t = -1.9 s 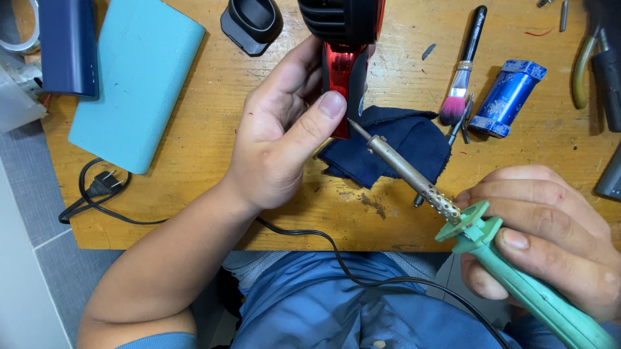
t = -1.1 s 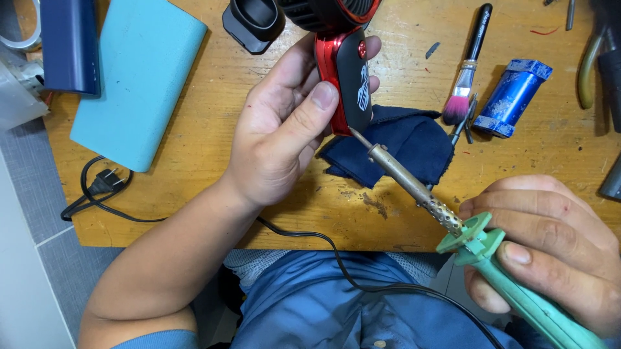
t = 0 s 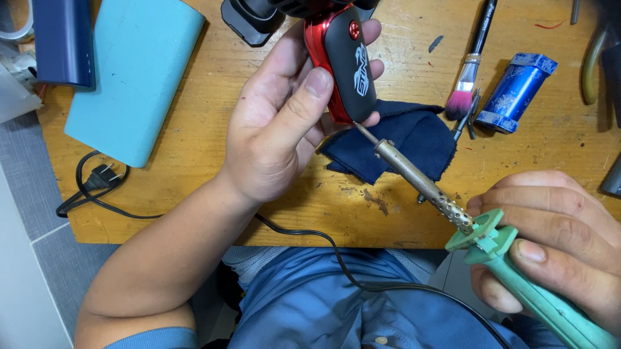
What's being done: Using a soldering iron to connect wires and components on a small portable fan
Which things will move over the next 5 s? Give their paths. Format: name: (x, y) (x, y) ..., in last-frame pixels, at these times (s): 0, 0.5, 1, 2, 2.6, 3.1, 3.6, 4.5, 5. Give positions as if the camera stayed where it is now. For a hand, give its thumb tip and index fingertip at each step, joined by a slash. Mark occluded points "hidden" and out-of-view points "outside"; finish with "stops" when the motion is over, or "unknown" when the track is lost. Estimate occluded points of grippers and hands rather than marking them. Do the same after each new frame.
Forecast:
red and black portable fan: (330, 19) (322, 16) (337, 13) (322, 24) (259, 22) (340, 75) (314, 39) (307, 37) (325, 37)
green-handled soldering iron: (479, 236) (488, 234) (495, 238) (492, 243) (610, 183) (609, 134) (608, 76) (510, 213) (471, 227)
left hand: (326, 83)/(344, 23) (339, 108)/(342, 21) (348, 117)/(354, 25) (332, 122)/(349, 42) (276, 95)/(298, 23) (332, 133)/(352, 98) (315, 100)/(341, 58) (294, 73)/(329, 40) (306, 71)/(347, 53)
right hand: (486, 259)/(487, 218) (490, 295)/(519, 243) (503, 305)/(513, 254) (499, 311)/(501, 247) (617, 261)/(588, 187) outside outside (531, 189)/(489, 204) (461, 240)/(473, 230)

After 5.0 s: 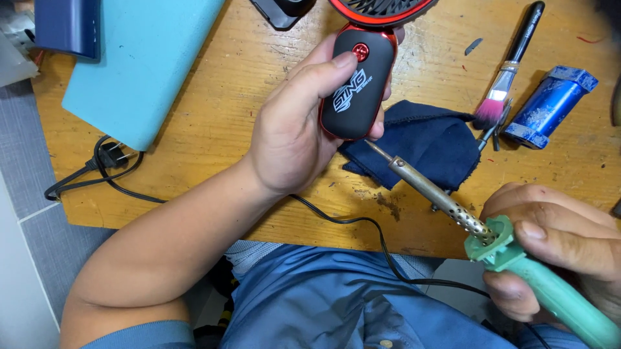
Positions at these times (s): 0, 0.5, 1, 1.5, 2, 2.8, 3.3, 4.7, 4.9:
red and black portable fan: (371, 25) (373, 23) (375, 24) (378, 27) (381, 32) (387, 39) (389, 44) (401, 57) (399, 54)
green-handled soldering iron: (495, 242) (486, 237) (490, 238) (493, 237) (496, 238) (499, 238) (502, 240) (512, 246) (515, 238)
left hand: (347, 62)/(389, 45) (352, 63)/(385, 41) (354, 64)/(388, 40) (355, 66)/(391, 51) (356, 68)/(391, 52) (360, 72)/(390, 50) (359, 78)/(392, 54) (369, 89)/(398, 90) (368, 87)/(396, 82)
right hand: (482, 254)/(497, 246) (470, 256)/(482, 235) (489, 249)/(488, 244) (503, 236)/(489, 235) (492, 248)/(492, 242) (484, 254)/(501, 239) (506, 233)/(519, 215) (503, 269)/(511, 224) (511, 276)/(533, 222)

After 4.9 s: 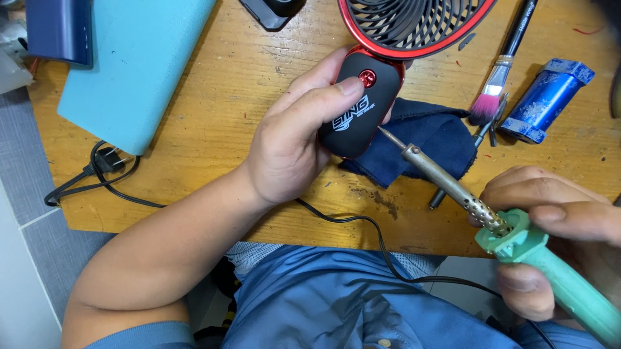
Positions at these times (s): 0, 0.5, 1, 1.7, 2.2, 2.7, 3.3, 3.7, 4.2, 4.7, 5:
red and black portable fan: (385, 52) (377, 46) (377, 46) (377, 51) (381, 53) (384, 62) (386, 74) (389, 80) (398, 84) (406, 86) (418, 87)
green-handled soldering iron: (508, 235) (505, 224) (517, 220) (515, 224) (518, 227) (528, 229) (524, 231) (528, 232) stops
left hand: (355, 87)/(384, 80) (348, 79)/(381, 64) (346, 79)/(383, 68) (349, 85)/(384, 72) (350, 88)/(384, 79) (352, 96)/(387, 69) (355, 108)/(388, 77) (362, 115)/(396, 64) (374, 122)/(405, 71) (382, 128)/(407, 69) (393, 129)/(412, 75)
right hand: (506, 272)/(526, 218) (518, 227)/(485, 219) (524, 257)/(544, 225) (524, 259)/(521, 247) (528, 266)/(535, 250) (542, 271)/(547, 252) (531, 251)/(513, 242) (527, 262)/(524, 248) (531, 256)/(519, 246) (530, 251)/(512, 244) (527, 269)/(525, 247)

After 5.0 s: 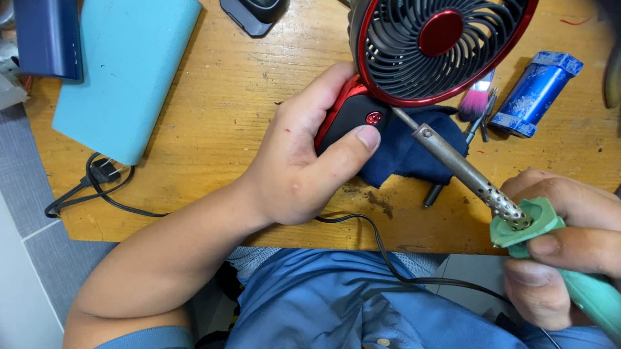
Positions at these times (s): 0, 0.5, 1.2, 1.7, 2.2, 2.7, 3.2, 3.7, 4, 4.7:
red and black portable fan: (398, 85) (405, 82) (309, 34) (355, 59) (368, 72) (345, 49) (330, 40) (328, 37) (320, 32) (334, 26)
green-handled soldering iron: (525, 225) (524, 239) (530, 240) (498, 237) (497, 235) (472, 241) (468, 242) stops
left hand: (374, 129)/(393, 74) (388, 134)/(391, 84) (313, 55)/(343, 52) (328, 85)/(383, 66) (354, 102)/(376, 29) (329, 86)/(368, 50) (327, 84)/(356, 24) (325, 79)/(356, 19) (315, 77)/(350, 23) (298, 62)/(359, 22)
right hand: (523, 264)/(520, 242) (525, 272)/(510, 247) (529, 261)/(506, 236) (476, 266)/(491, 254) (475, 276)/(488, 261) (458, 288)/(461, 265) (455, 288)/(455, 266) (451, 288)/(455, 269) (453, 290)/(454, 267) (450, 285)/(449, 263)

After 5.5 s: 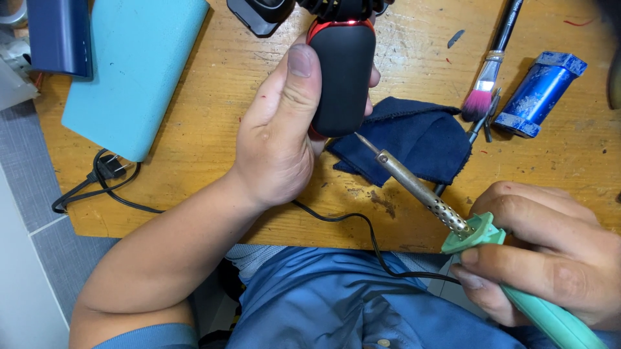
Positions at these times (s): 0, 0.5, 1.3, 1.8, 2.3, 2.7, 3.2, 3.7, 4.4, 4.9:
red and black portable fan: (343, 23) (345, 25) (363, 37) (379, 45) (390, 51) (392, 54) (409, 59) (411, 59) (399, 53) (442, 162)
green-handled soldering iron: (473, 236) (475, 233) (489, 228) (506, 222) (517, 222) (518, 222) (519, 225) (529, 234) (533, 227) outside
left hand: (299, 56)/(359, 43) (303, 57)/(362, 44) (319, 63)/(378, 66) (333, 73)/(384, 82) (343, 78)/(390, 86) (343, 82)/(390, 86) (365, 93)/(407, 56) (390, 114)/(387, 46) (394, 117)/(390, 65) (411, 200)/(421, 164)
right hand: (454, 283)/(457, 258) (459, 281)/(462, 255) (476, 275)/(479, 248) (485, 265)/(497, 242) (498, 270)/(511, 242) (499, 262)/(512, 240) (497, 268)/(513, 246) (511, 279)/(525, 254) (509, 265)/(532, 248) outside

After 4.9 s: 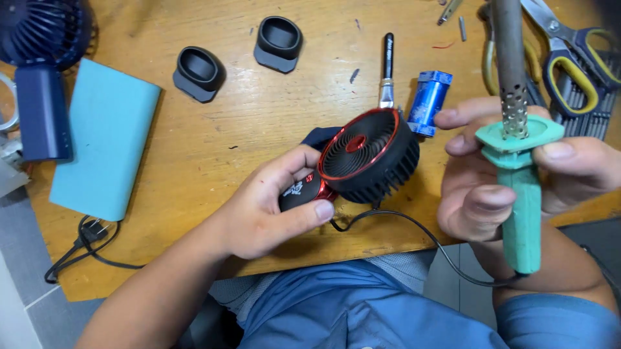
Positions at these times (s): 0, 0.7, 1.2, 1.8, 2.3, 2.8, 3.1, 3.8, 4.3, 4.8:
red and black portable fan: (347, 173) (372, 192) (336, 139) (278, 96) (281, 96) (283, 98) (285, 99) (296, 103) (299, 101) (296, 110)
green-handled soldering iron: (517, 141) (428, 141) (487, 159) (372, 192) (378, 188) (388, 185) (396, 184) (412, 181) (418, 183) (422, 198)
left hand: (328, 206)/(336, 177) (364, 226)/(358, 211) (333, 185)/(335, 154) (301, 146)/(286, 120) (301, 147)/(285, 117) (301, 147)/(285, 118) (303, 150)/(288, 114) (302, 155)/(293, 116) (305, 158)/(297, 117) (299, 149)/(287, 109)
right hand: (507, 181)/(493, 143) (454, 178)/(458, 135) (479, 211)/(457, 169) (364, 220)/(372, 202) (367, 211)/(380, 199) (376, 213)/(391, 195) (382, 215)/(401, 196) (394, 206)/(418, 193) (403, 206)/(423, 197) (405, 225)/(426, 211)

